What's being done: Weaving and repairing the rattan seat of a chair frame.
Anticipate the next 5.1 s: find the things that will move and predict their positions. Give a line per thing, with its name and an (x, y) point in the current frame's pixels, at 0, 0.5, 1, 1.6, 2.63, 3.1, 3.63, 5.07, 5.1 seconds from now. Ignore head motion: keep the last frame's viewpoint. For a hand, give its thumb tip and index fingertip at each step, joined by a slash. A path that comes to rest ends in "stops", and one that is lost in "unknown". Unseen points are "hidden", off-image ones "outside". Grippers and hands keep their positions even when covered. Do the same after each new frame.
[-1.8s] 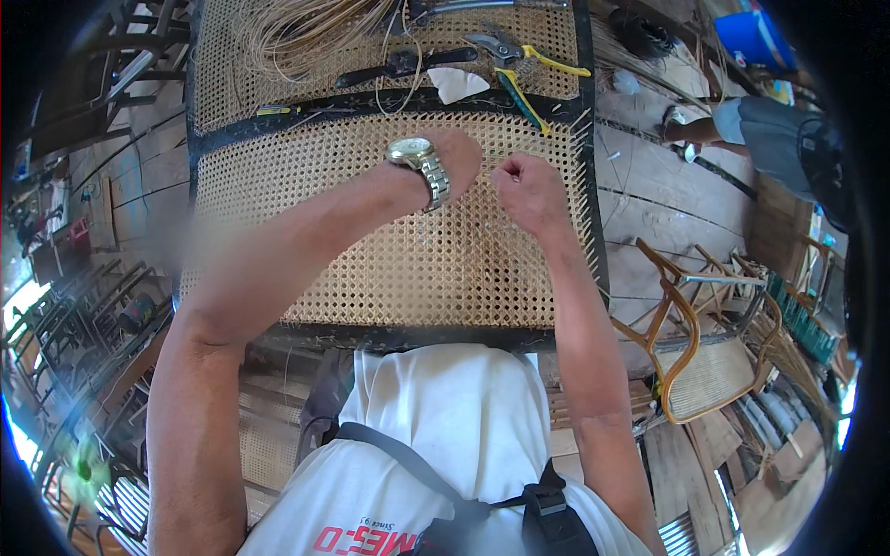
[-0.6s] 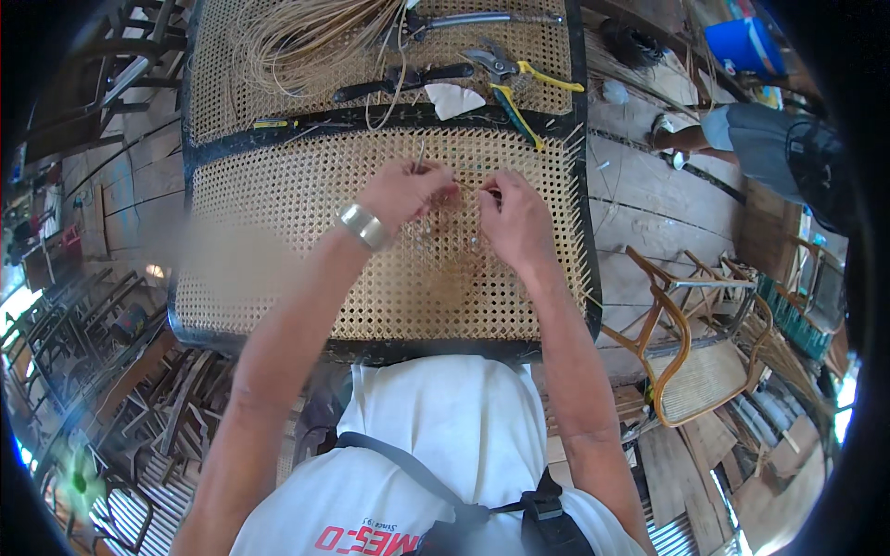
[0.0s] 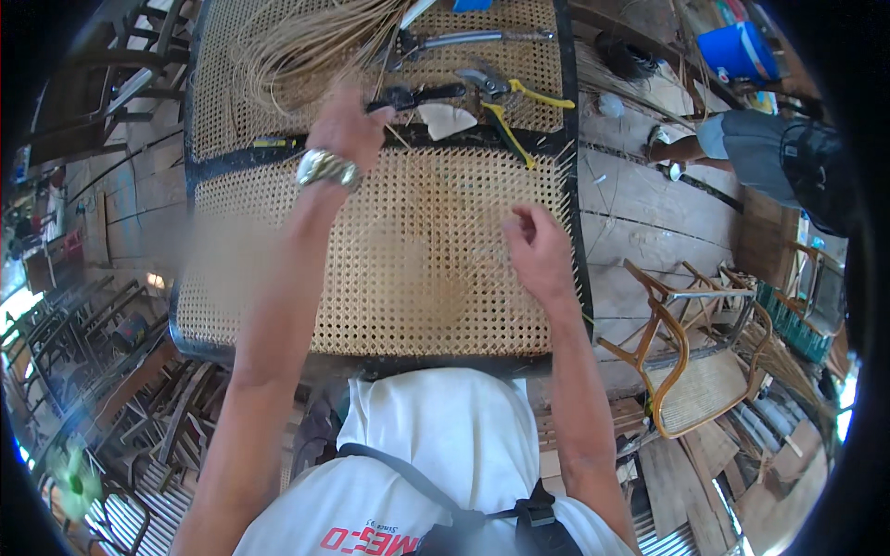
yellow and black screwdriver: (277, 143) (277, 143) (277, 143) (277, 143) (474, 17) (504, 85) (480, 75) (487, 121) (483, 119)
black wristwatch: (399, 97) (399, 97) (399, 97) (343, 136) stops
small metal blade tool: (425, 191) (428, 205) (435, 180) (444, 150) (433, 167) (422, 166) stops
thin rattan strand: (396, 136) (391, 130) (391, 130) hidden (414, 154) (415, 144) (409, 143) (440, 197) (440, 197)
left hand: (382, 101)/(354, 101) (459, 145)/(468, 155) (431, 166)/(438, 182) (441, 175)/(440, 184) (429, 177)/(420, 189) (419, 175)/(407, 180) stops
right hand: (508, 222)/(514, 214) (541, 182)/(549, 179) (491, 73)/(496, 68) (323, 125)/(325, 115) (491, 11)/(452, 18) (487, 71)/(487, 101) (476, 73)/(483, 100) (473, 95)/(495, 126) (473, 96)/(495, 127)

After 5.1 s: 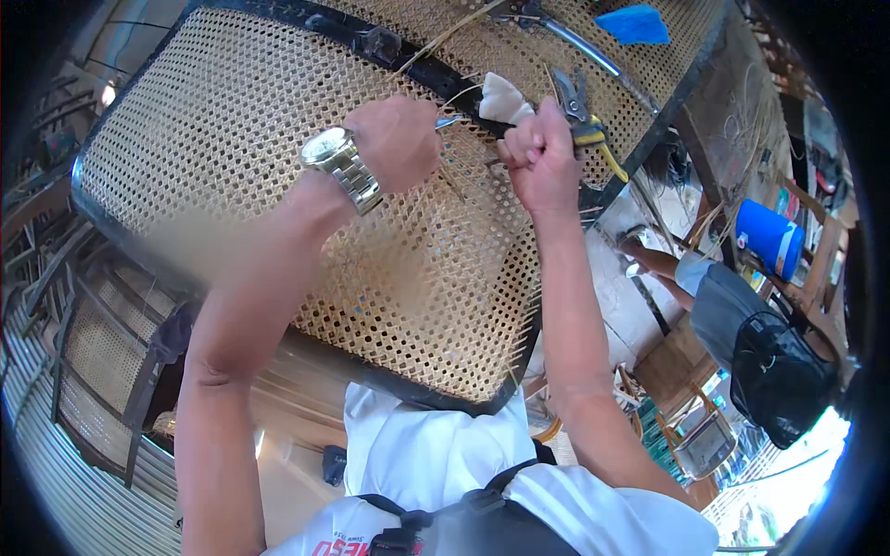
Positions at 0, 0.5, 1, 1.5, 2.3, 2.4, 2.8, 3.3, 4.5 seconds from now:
yellow and black screwdriver: (580, 140) (561, 144) (560, 137) (595, 156) (572, 28) (556, 52) stops
small metal blade tool: (445, 122) (447, 124) (453, 120) (450, 125) (432, 93) (426, 78) (435, 57) (443, 145) (457, 184)
thin rattan strand: (451, 178) (455, 183) (458, 182) (455, 183) (437, 85) (438, 127) (455, 126) (518, 164) (472, 201)
left hand: (430, 133)/(412, 131) (433, 134)/(416, 130) (440, 134)/(421, 128) (438, 136)/(418, 130) (426, 121)/(416, 119) (435, 107)/(425, 103) (479, 92)/(469, 99) (442, 140)/(425, 139) (453, 189)/(436, 166)
right hand: (550, 99)/(547, 143) (533, 108)/(530, 152) (530, 105)/(532, 150) (568, 117)/(563, 159) (543, 41)/(557, 43) (558, 43)/(584, 29) (465, 171)/(469, 161) (523, 182)/(515, 180) (491, 211)/(486, 217)

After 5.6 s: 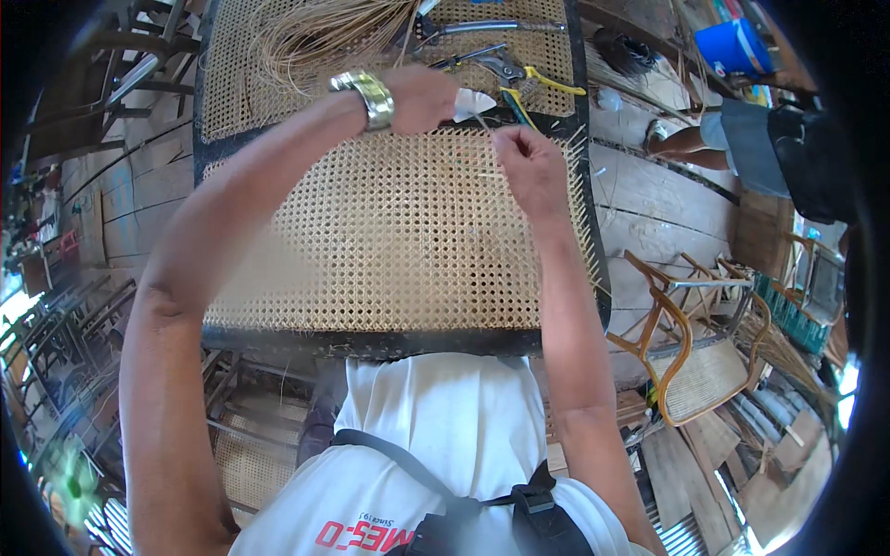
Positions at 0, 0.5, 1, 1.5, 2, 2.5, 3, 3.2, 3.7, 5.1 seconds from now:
small metal blade tool: hidden hidden hidden hidden (459, 149) (435, 65) (418, 115) (392, 97) hidden hidden
thin rattan strand: (481, 122) (484, 173) (471, 167) (487, 178) (477, 179) (452, 129) (480, 166) (468, 166) stops
left hand: (462, 110)/(434, 105) (444, 166)/(443, 159) (466, 173)/(440, 179) (399, 125)/(369, 117) (468, 175)/(450, 164) (434, 87)/(414, 85) (420, 137)/(406, 130) (401, 111)/(385, 108) (444, 151)/(437, 152) (472, 163)/(437, 173)
right hand: (496, 139)/(495, 144) (500, 171)/(504, 179) (481, 171)/(489, 175) (485, 190)/(490, 184) (487, 175)/(495, 179) (483, 156)/(490, 159) (493, 149)/(494, 152) (490, 156)/(492, 164) (487, 162)/(492, 168) (479, 162)/(487, 164)

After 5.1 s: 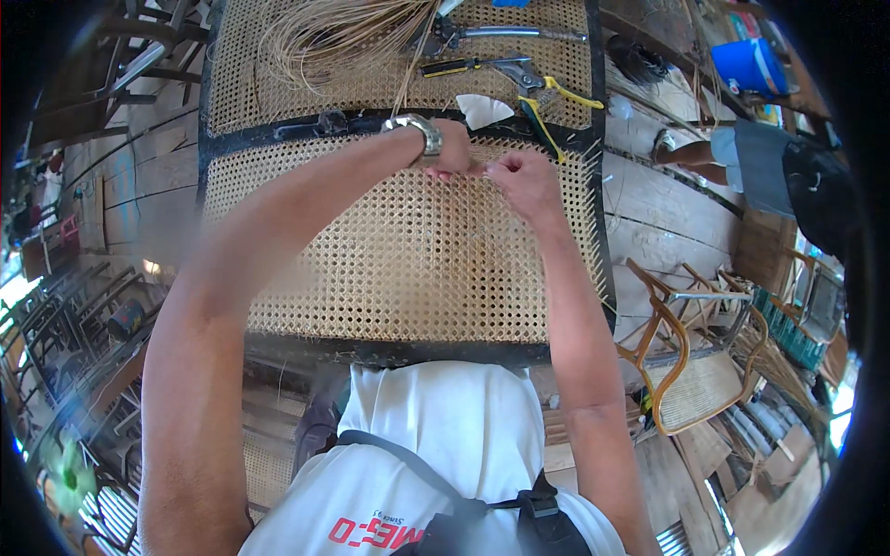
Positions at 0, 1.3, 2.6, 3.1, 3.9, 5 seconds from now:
small metal blade tool: hidden (437, 87) hidden hidden (448, 148) (399, 152)
thin rattan strand: (477, 171) (464, 130) (469, 159) (434, 128) (469, 155) (459, 150)
left hand: (483, 171)/(447, 179) (465, 93)/(431, 119) (449, 158)/(437, 158) (377, 85)/(356, 84) (430, 138)/(426, 136) (450, 157)/(420, 153)
right hand: (490, 169)/(498, 171) (458, 139)/(462, 135) (474, 161)/(485, 164) (471, 180)/(478, 167) (485, 156)/(491, 160) (471, 156)/(473, 155)

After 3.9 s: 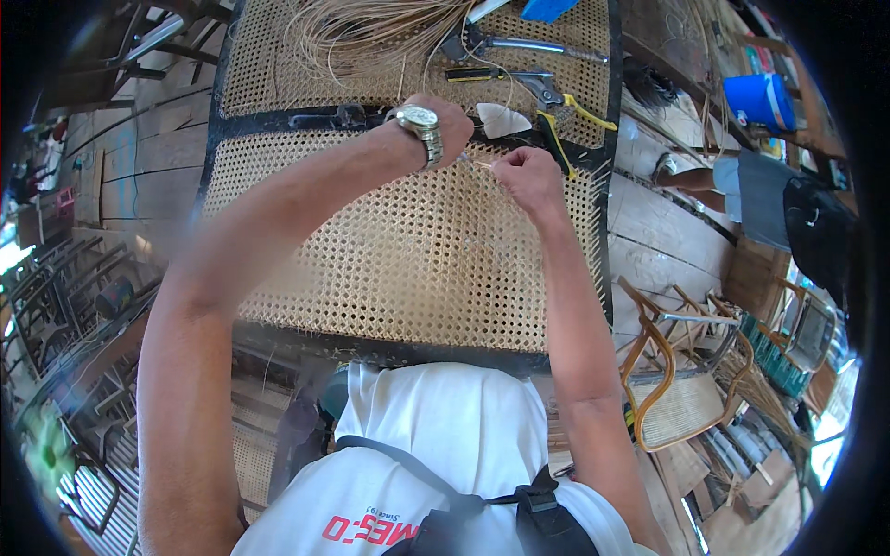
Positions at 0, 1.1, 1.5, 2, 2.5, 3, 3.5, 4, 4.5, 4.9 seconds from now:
small metal blade tool: (463, 154) (416, 153) (397, 154) (459, 148) hidden hidden hidden (444, 106) (444, 133) (443, 133)
thin rattan strand: (483, 164) (472, 157) (451, 133) (473, 148) (484, 147) (466, 151) (448, 131) (453, 125) (455, 104) (471, 133)
left hand: (447, 143)/(442, 140) (464, 164)/(434, 157) (403, 159)/(368, 163) (445, 142)/(439, 138) (454, 146)/(449, 139) (452, 148)/(432, 147) (379, 70)/(357, 79) (445, 125)/(435, 118) (446, 147)/(418, 149) (442, 149)/(418, 148)
right hand: (499, 166)/(504, 170) (484, 164)/(486, 164) (471, 165)/(476, 156) (478, 153)/(489, 157) (485, 156)/(498, 163) (481, 155)/(481, 154) (462, 179)/(463, 166) (462, 140)/(459, 132) (463, 134)/(468, 134) (475, 149)/(483, 156)

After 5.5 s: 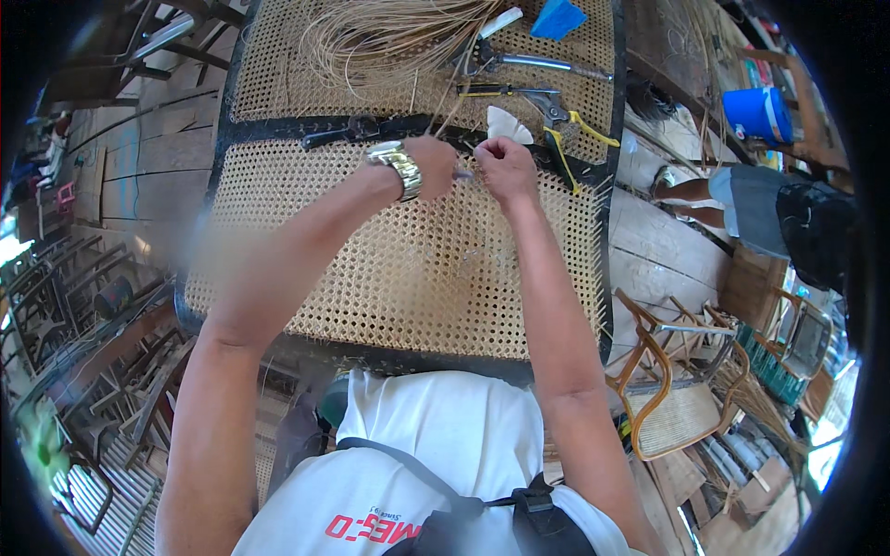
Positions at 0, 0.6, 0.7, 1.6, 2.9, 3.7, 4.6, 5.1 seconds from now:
small metal blade tool: (460, 174) (451, 149) (457, 150) hidden (463, 138) (447, 118) stops
thin rattan strand: (466, 145) (467, 157) (472, 158) (474, 158) (469, 162) (438, 107) (453, 132) (462, 146)
left hand: (446, 184)/(440, 187) (454, 152)/(447, 137) (450, 152)/(442, 138) (457, 156)/(445, 161) (461, 149)/(453, 141) (448, 135)/(436, 129) (449, 139)/(447, 132) (460, 133)/(438, 136)
right hand: (475, 150)/(480, 153) (491, 169)/(492, 172) (490, 169)/(491, 171) (483, 163)/(490, 162) (476, 158)/(489, 154) (525, 88)/(537, 73) (362, 144)/(362, 116) (578, 169)/(592, 119)

